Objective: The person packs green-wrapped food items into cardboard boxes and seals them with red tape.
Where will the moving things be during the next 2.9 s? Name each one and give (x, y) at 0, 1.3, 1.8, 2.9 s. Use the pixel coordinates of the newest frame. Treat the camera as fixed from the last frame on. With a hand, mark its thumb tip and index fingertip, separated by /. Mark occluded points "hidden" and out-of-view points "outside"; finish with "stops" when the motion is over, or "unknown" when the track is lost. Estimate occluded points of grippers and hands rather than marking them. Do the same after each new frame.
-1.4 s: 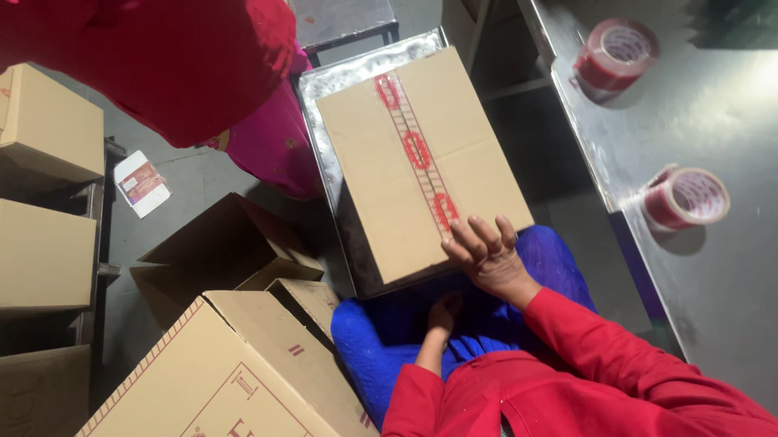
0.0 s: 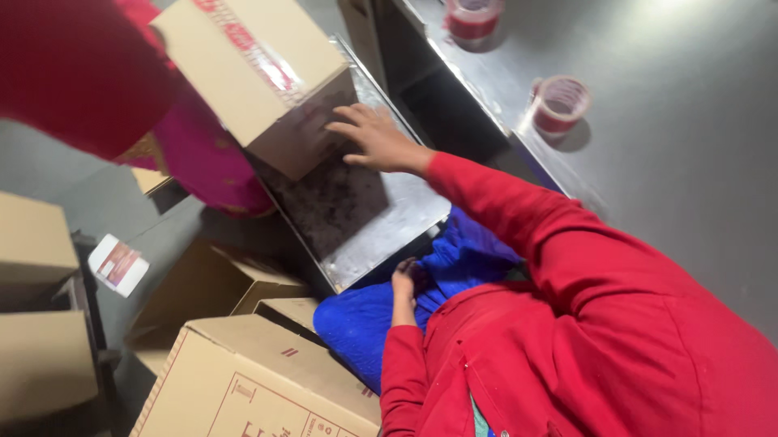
cardboard box sealed with red tape: (258, 75) hidden (224, 168) hidden
open empty NICE cardboard box: (258, 391) outside outside (321, 217)
left hand: (417, 258)/(418, 253) outside outside (277, 309)/(260, 281)
right hand: (353, 160)/(337, 125) (397, 316)/(372, 305) outside/(297, 416) (398, 148)/(375, 135)

